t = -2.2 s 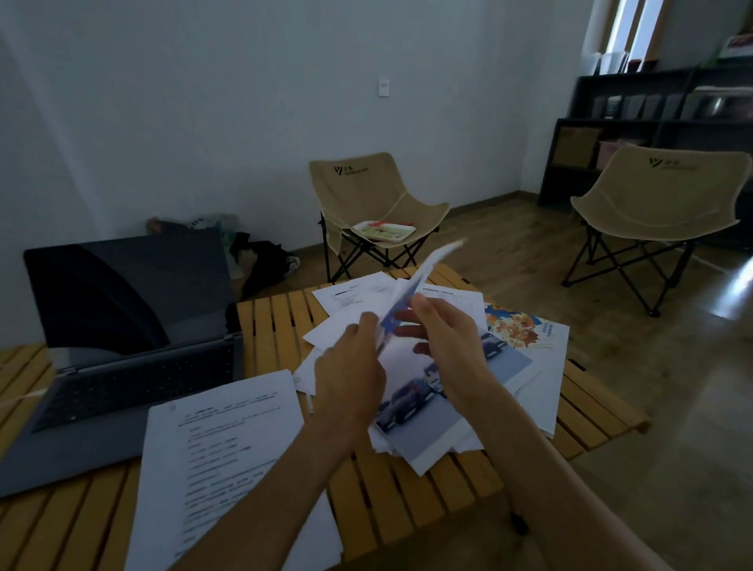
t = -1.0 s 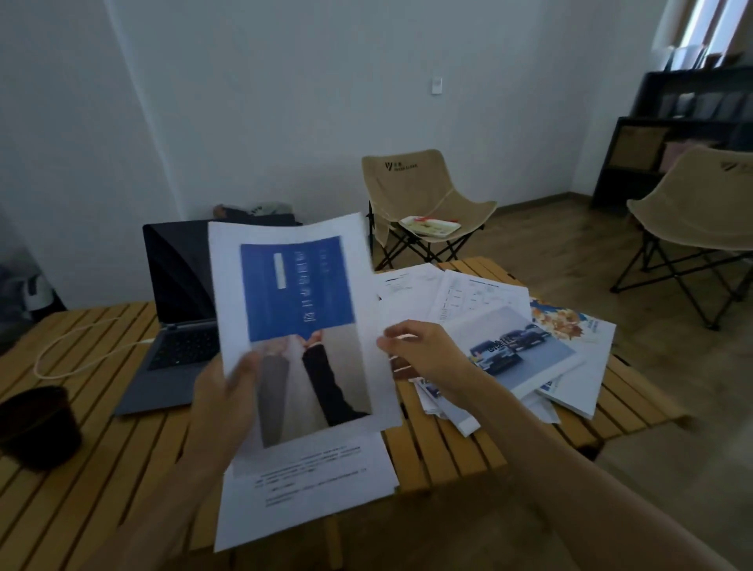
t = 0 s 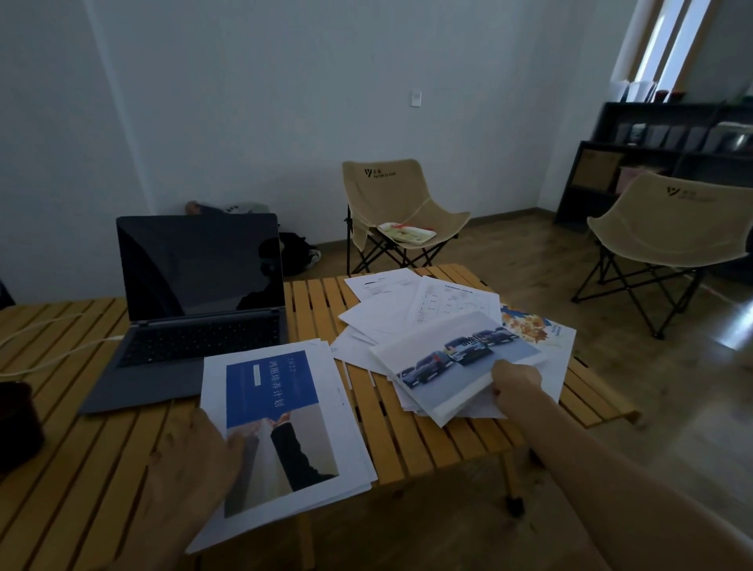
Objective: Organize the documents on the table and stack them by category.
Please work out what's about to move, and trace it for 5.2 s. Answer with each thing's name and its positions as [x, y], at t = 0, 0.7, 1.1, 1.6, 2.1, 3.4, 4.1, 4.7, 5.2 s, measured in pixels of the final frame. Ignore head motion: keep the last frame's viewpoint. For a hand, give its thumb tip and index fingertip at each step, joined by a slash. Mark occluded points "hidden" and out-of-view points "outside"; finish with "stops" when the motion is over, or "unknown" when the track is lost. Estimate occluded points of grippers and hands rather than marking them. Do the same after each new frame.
document with blue handshake cover: [280, 430] [283, 445] hidden hidden hidden hidden hidden hidden hidden
car photo brochure: [456, 357] [318, 329] [279, 431] [282, 430] [278, 415] [278, 415] [278, 415] [278, 415] hidden
printed table form: [453, 305] [453, 305] [453, 305] [453, 305] [453, 305] [382, 380] [277, 341] [279, 388] [282, 418]
left hand: [237, 437]/[200, 439] [227, 423]/[225, 417] [215, 422]/[207, 436] [216, 423]/[223, 405] [339, 504]/[347, 432] [332, 424]/[353, 402] [238, 378]/[237, 343] [231, 402]/[220, 386] [244, 430]/[221, 416]
right hand: [490, 370]/[501, 378] [393, 320]/[384, 315] [342, 390]/[335, 390] [333, 388]/[331, 366] [396, 369]/[395, 351] [351, 422]/[360, 426] [329, 350]/[322, 331] [321, 376]/[324, 368] [340, 389]/[342, 395]

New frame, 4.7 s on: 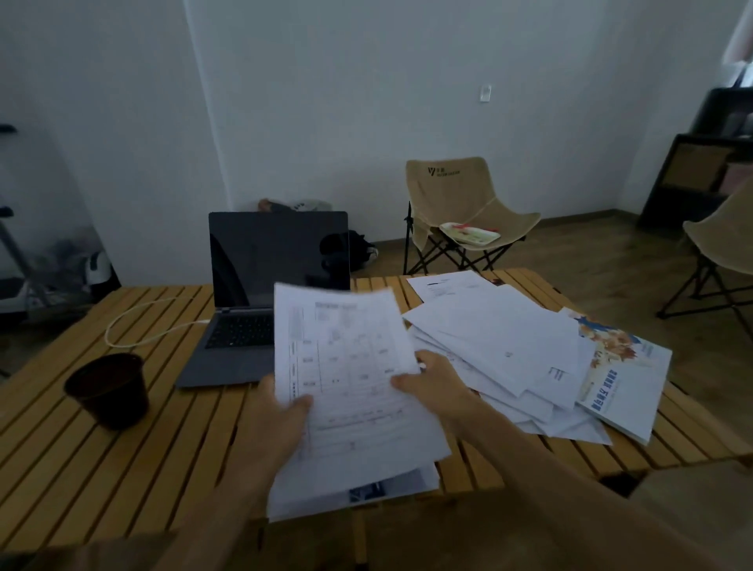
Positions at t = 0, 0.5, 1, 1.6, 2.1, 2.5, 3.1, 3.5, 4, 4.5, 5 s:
printed table form: [351, 383] [348, 412] [345, 416] [345, 416] [345, 416] [345, 416] [345, 416] [345, 416] [345, 416] [345, 416] hidden
paper-clipped dense text document: [494, 333] [494, 333] [488, 324] [465, 329] [468, 342] [473, 345] [390, 308] [396, 387] [392, 354] [357, 343] [347, 414]
left hand: [307, 392]/[297, 375] [315, 419]/[294, 403] [386, 407]/[380, 387] [377, 415]/[372, 398] [380, 415]/[375, 403] [430, 413]/[423, 392] [398, 308]/[411, 316] [353, 348]/[373, 363] [354, 358]/[363, 331] [323, 367]/[328, 345] [302, 406]/[296, 396]
right hand: [391, 375]/[393, 368] [406, 390]/[408, 396] [470, 347]/[515, 329] [499, 318]/[503, 308] [486, 331]/[483, 335] [471, 336]/[506, 317] [407, 364]/[393, 334] [416, 395]/[413, 387] [421, 359]/[420, 351] [387, 380]/[382, 353] [388, 399]/[391, 395]

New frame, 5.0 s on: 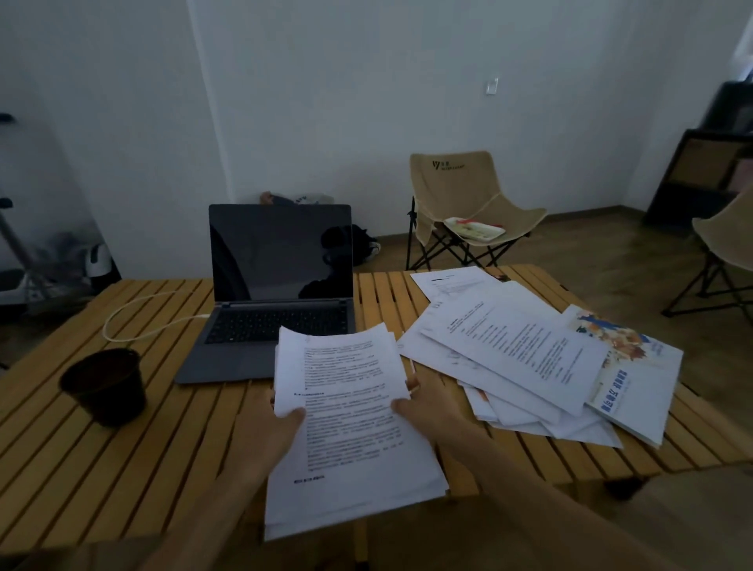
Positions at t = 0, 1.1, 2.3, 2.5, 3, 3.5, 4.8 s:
paper-clipped document with short text lines: [520, 344] [515, 332] [362, 375] [362, 378] [359, 389] [353, 287] [348, 383]
stack of sorted documents: [351, 430] [351, 430] [351, 430] [351, 430] [362, 421] [357, 304] [347, 402]
left hand: [303, 406]/[297, 395] [306, 398]/[301, 395] [297, 350]/[312, 366] [311, 372]/[316, 376] [310, 375]/[300, 359] [298, 301]/[273, 269] [305, 390]/[292, 375]
right hand: [391, 399]/[394, 395] [484, 363]/[504, 350] [313, 355]/[318, 382] [401, 345]/[409, 340] [398, 378]/[405, 352] [401, 295]/[391, 284] [377, 369]/[380, 358]

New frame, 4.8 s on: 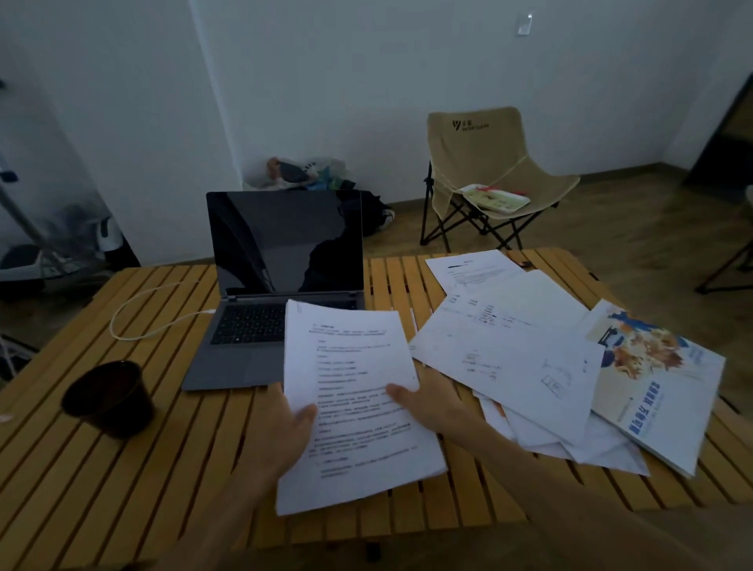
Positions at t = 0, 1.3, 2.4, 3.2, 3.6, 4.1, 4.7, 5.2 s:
paper-clipped document with short text lines: [355, 400] [341, 425] stops
stack of sorted documents: [356, 407] [351, 426] stops
handwritten note sheet: [508, 359] [534, 348] [526, 358] [481, 366] [454, 384] [438, 393] [445, 388] [452, 383]
left hand: [312, 404]/[299, 387] [437, 344]/[430, 341] [432, 336]/[435, 316] [425, 306]/[435, 308] [374, 424]/[374, 426] [374, 425]/[369, 428] [359, 345]/[352, 337] [380, 345]/[384, 341]
right hand: [386, 383]/[390, 367] [465, 379]/[486, 356] [499, 391]/[515, 364] [489, 366]/[477, 364] [458, 438]/[473, 387] [464, 420]/[476, 389] [462, 421]/[474, 389] [476, 402]/[494, 365]

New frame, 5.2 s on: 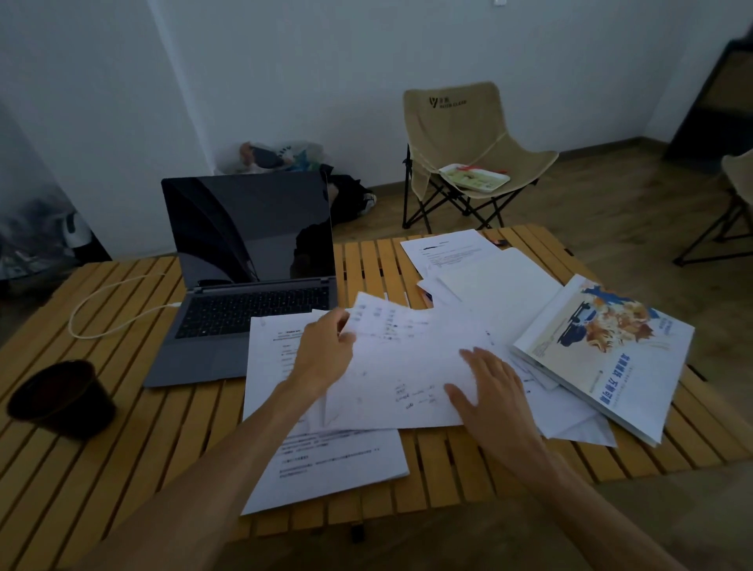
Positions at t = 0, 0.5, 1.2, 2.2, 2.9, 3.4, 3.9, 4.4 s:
handwritten note sheet: [406, 365] [352, 280] [321, 400] [309, 395] [254, 430] hidden hidden hidden
printed text document: hidden [379, 375] [379, 375] [462, 278] [323, 381] [315, 394] stops
left hand: [348, 330]/[352, 326] [243, 234]/[248, 228] [259, 326]/[262, 317] [257, 329]/[262, 319] [253, 324]/[259, 328] [235, 362]/[245, 363] [256, 355]/[254, 356] [484, 358]/[484, 344]
right hand: [446, 382]/[464, 345] [460, 321]/[455, 304] [395, 421]/[375, 386] [557, 277]/[545, 262] [403, 375]/[385, 377] [383, 382]/[379, 377] [386, 386]/[381, 395] [586, 350]/[591, 341]

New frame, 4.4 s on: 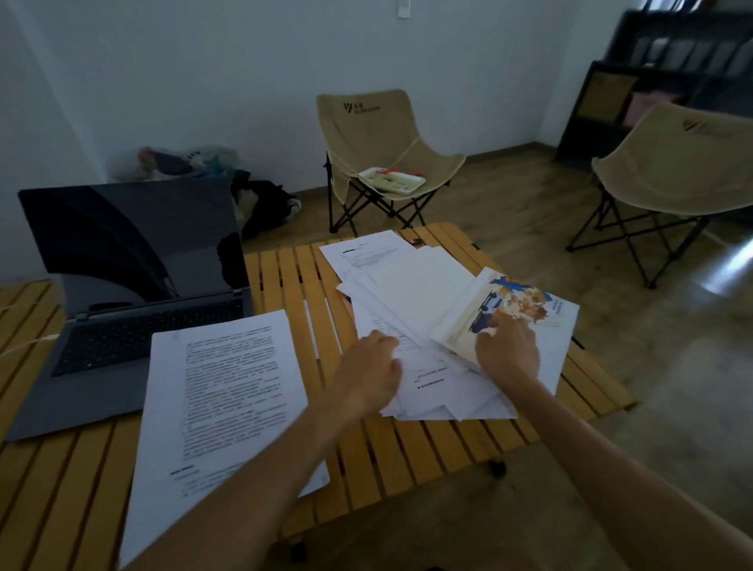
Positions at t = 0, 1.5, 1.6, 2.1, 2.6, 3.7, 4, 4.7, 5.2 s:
stack of sorted documents: [224, 424] [224, 424] [224, 424] [224, 424] [224, 429] [259, 423] [252, 425] stops
colorful dragon illustration booklet: [512, 330] [231, 413] [229, 415] [223, 394] [228, 414] [268, 405] stops
plain white-backed document: [421, 288] [421, 288] [421, 288] [421, 288] [421, 288] [421, 288] [421, 288] [423, 305] [410, 311]
left hand: [397, 354]/[397, 340] [182, 481]/[148, 474] [183, 455]/[158, 445] [169, 447]/[165, 422] [173, 446]/[167, 425] [211, 414]/[208, 398] [228, 399]/[218, 369] [293, 397]/[290, 378] [294, 403]/[291, 381]
right hand: [485, 335]/[490, 326] [303, 394]/[301, 382] [303, 397]/[301, 378] [315, 399]/[304, 382] [293, 387]/[291, 359] [328, 364]/[320, 365] [408, 329]/[417, 314] [476, 355]/[470, 363] [454, 352]/[455, 359]

